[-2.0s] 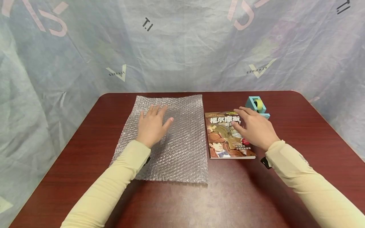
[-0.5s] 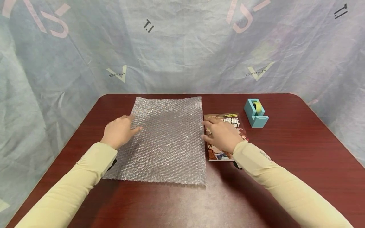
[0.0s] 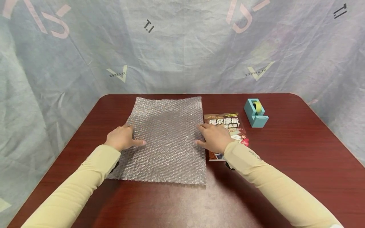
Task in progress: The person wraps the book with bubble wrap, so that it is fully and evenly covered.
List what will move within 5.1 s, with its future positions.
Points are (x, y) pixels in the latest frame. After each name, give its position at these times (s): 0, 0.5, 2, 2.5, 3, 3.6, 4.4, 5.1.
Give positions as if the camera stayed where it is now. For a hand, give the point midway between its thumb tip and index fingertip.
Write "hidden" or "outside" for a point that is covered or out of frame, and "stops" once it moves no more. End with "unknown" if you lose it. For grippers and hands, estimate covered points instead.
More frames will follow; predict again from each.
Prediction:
right hand: (196, 135) (195, 138) (196, 141) stops

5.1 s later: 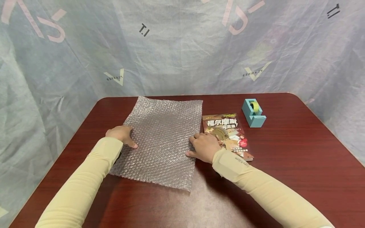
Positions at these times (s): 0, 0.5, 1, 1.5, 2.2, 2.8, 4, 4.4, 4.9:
left hand: (133, 137) (133, 137) (133, 135) (137, 132) (141, 129) (149, 125) (178, 119) (191, 123) (201, 127)
right hand: (190, 147) (190, 147) (190, 146) (188, 146) (195, 137) (208, 130) (234, 124) (235, 126) (238, 132)

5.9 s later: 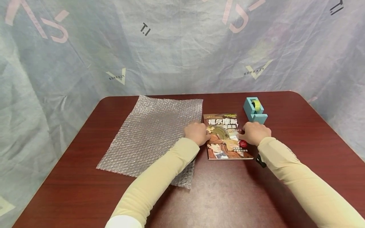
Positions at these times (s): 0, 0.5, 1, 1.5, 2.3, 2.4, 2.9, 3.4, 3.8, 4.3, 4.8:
illustrated paperback book: (227, 136) (227, 136) (227, 135) (227, 133) (226, 133) (226, 133) (223, 131) (223, 129) (222, 129) (222, 131) (220, 129)
left hand: (207, 135) (208, 135) (209, 133) (213, 127) (213, 129) (212, 128) (211, 127) (212, 125) (209, 126) (210, 127) (205, 126)
right hand: (242, 138) (242, 139) (241, 138) (242, 138) (238, 138) (238, 137) (236, 129) (238, 127) (237, 128) (238, 129) (235, 125)

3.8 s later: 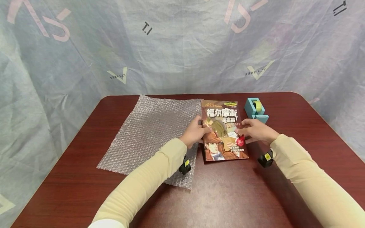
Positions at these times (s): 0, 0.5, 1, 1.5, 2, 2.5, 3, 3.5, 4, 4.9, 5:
illustrated paperback book: (223, 130) (223, 131) (221, 130) (213, 127) (203, 126) (191, 125) (179, 125) (170, 127) (164, 128) (163, 130) (162, 131)
left hand: (210, 127) (211, 128) (206, 127) (199, 125) (190, 123) (178, 121) (166, 122) (157, 123) (150, 126) (148, 129) (148, 129)
right hand: (238, 129) (238, 130) (236, 126) (229, 124) (220, 122) (208, 123) (196, 122) (188, 124) (182, 124) (178, 124) (178, 124)

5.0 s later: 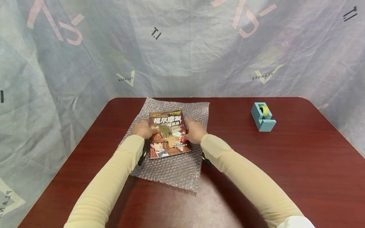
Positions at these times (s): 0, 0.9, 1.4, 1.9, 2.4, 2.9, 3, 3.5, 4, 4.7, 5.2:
left hand: (154, 131) (155, 134) (155, 134) (155, 134) (155, 134) (154, 137) (155, 136) (154, 140) (157, 141) stops
right hand: (184, 126) (188, 135) (188, 136) (188, 136) (188, 136) (188, 144) (188, 144) (188, 143) (193, 142) stops

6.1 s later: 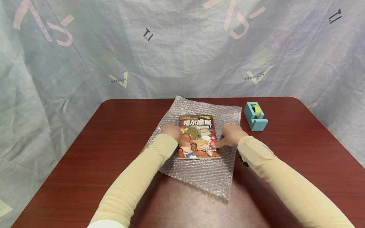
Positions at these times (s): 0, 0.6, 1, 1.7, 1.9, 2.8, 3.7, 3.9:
left hand: (184, 139) (183, 140) (186, 139) (184, 135) (185, 135) (190, 163) (185, 161) (185, 158)
right hand: (220, 145) (220, 145) (222, 145) (217, 138) (216, 138) (217, 155) (222, 160) (219, 160)

